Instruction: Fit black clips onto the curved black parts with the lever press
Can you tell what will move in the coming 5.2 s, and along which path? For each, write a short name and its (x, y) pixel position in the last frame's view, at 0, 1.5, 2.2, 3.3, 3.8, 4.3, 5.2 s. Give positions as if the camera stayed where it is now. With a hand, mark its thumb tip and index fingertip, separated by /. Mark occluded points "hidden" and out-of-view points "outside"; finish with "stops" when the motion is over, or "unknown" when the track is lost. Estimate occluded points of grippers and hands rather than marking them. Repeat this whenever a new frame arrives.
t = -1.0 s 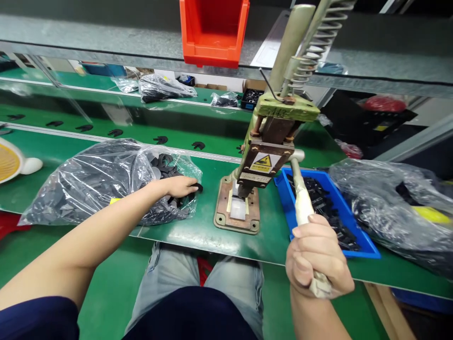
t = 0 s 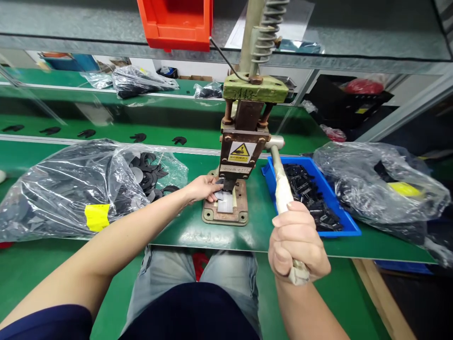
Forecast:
tape-wrapped press lever: (285, 195) (282, 193) (281, 192) (282, 192) (284, 194) (337, 128) (370, 139)
curved black part: (219, 184) (220, 189) (220, 189) (220, 189) (220, 189) (218, 189) (201, 222)
curved black part: hidden (181, 189) (212, 188) (215, 185) (216, 186) (212, 190) (198, 217)
small black clip: hidden hidden hidden hidden hidden (224, 190) (217, 221)
left hand: (227, 187)/(216, 188) (179, 194)/(184, 187) (220, 187)/(212, 187) (222, 186)/(217, 188) (223, 188)/(218, 188) (221, 186)/(217, 188) (210, 214)/(201, 215)
right hand: (280, 246)/(278, 251) (277, 239)/(280, 248) (277, 241)/(282, 248) (280, 244)/(280, 247) (284, 248)/(279, 243) (369, 171)/(400, 110) (211, 222)/(209, 219)

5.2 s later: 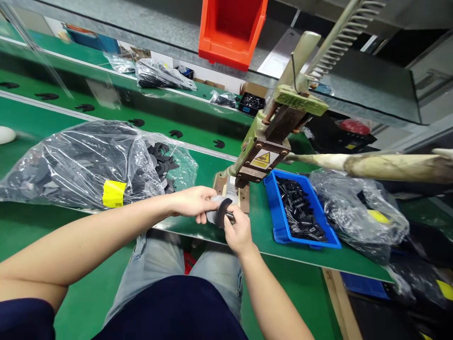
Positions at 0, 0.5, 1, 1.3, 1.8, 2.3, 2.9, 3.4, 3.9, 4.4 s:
curved black part: (222, 212) (228, 208) (231, 212) (238, 219) (255, 204) (244, 208) (261, 201) hidden hidden hidden
curved black part: (214, 209) (221, 220) (223, 225) (233, 223) (251, 208) (242, 212) (257, 205) hidden hidden hidden
small black clip: (230, 215) (229, 217) (235, 220) (242, 221) (261, 208) (252, 211) (266, 203) hidden hidden hidden
left hand: (229, 207)/(216, 208) (229, 209)/(212, 215) (234, 215)/(225, 216) (230, 209)/(220, 215) (207, 218)/(200, 222) (207, 215)/(200, 220) (207, 222)/(201, 225) (209, 226)/(205, 230) stops
right hand: (224, 216)/(221, 213) (225, 221)/(223, 221) (233, 225)/(229, 220) (246, 218)/(241, 219) (265, 202)/(261, 207) (255, 207)/(251, 210) (269, 197)/(267, 202) (294, 154)/(299, 152) (290, 192)/(293, 189) (290, 209)/(294, 207)

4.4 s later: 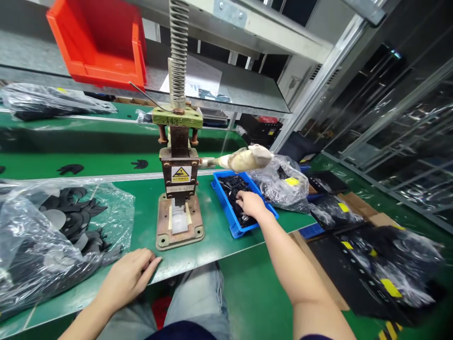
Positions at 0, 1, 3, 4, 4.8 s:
tape-wrapped press lever: (237, 161) (237, 161) hidden (218, 196) (216, 196)
small black clip: (237, 198) (167, 254) (172, 208) stops
curved black part: hidden hidden hidden (84, 205) (131, 211)
left hand: (158, 261)/(151, 268) (166, 260)/(174, 253) (167, 208)/(170, 207) (87, 209)/(94, 204) (139, 218)/(135, 209)
right hand: (234, 200)/(237, 196) (181, 249)/(184, 263) unknown

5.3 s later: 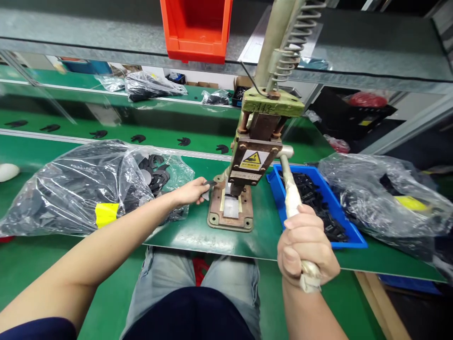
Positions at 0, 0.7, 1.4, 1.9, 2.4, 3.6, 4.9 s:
tape-wrapped press lever: (293, 200) (293, 202) (293, 198) (293, 197) (293, 200) (293, 199) (375, 157)
small black clip: (232, 195) (232, 195) (232, 195) (232, 195) (232, 195) (232, 195) (222, 204)
curved black part: (207, 192) (228, 191) (225, 194) (225, 194) (225, 194) (225, 194) (216, 204)
curved black part: hidden hidden (196, 190) (196, 190) (199, 195) (221, 192) (212, 201)
left hand: (213, 185)/(206, 190) (231, 194)/(227, 195) (167, 174)/(171, 167) (180, 183)/(182, 177) (207, 195)/(200, 194) (227, 194)/(223, 195) (220, 200)/(210, 204)
right hand: (284, 243)/(287, 253) (287, 244)/(288, 254) (284, 242)/(289, 253) (285, 239)/(289, 251) (284, 242)/(288, 252) (287, 242)/(290, 253) (263, 206)/(270, 192)

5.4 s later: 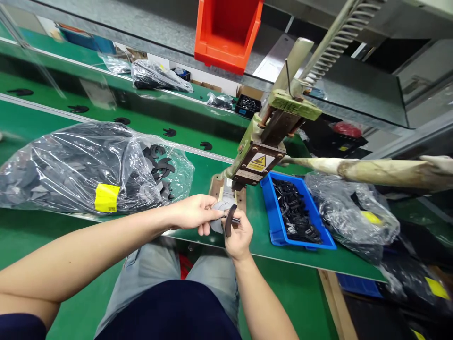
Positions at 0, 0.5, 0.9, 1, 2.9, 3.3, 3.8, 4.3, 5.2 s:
tape-wrapped press lever: (350, 169) (350, 169) (350, 169) (350, 169) (350, 169) (350, 169) (350, 169) (350, 169) (380, 176)
curved black part: (219, 215) (216, 211) (223, 226) (222, 228) hidden hidden hidden hidden hidden
small black clip: hidden hidden hidden hidden hidden (296, 211) (281, 225) (249, 235) (231, 195)
left hand: (231, 214)/(219, 219) (220, 216)/(213, 214) (232, 218)/(216, 222) (232, 215)/(214, 223) (209, 237)/(205, 238) (208, 238)/(203, 240) (232, 233)/(233, 230) (243, 239)/(247, 234) (228, 194)/(227, 196)
right hand: (223, 218)/(224, 217) (226, 224)/(223, 217) (230, 226)/(227, 224) (228, 227)/(226, 225) (284, 205)/(287, 202) (290, 210)/(294, 209) (283, 230)/(283, 217) (250, 240)/(252, 229) (449, 189)/(388, 152)

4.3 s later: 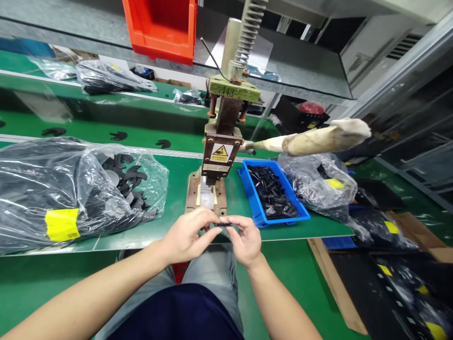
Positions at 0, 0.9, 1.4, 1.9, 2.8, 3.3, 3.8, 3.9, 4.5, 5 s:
tape-wrapped press lever: (297, 144) (304, 142) (272, 172) (263, 176) (253, 181) stops
small black clip: (222, 225) (206, 189) stops
curved black part: hidden hidden hidden hidden (142, 176) (173, 185) (179, 189) (178, 189) (198, 185) (202, 183)
left hand: (217, 231)/(221, 224) (204, 189)/(204, 191) (204, 189)/(205, 188) (182, 178)/(183, 174) (145, 182)/(147, 174) (174, 185)/(176, 186) (177, 193)/(171, 195) (176, 194)/(171, 192) (204, 184)/(196, 186) (210, 189)/(204, 186)
right hand: (228, 229)/(228, 218) (346, 143)/(309, 118) (270, 196)/(272, 207) unknown

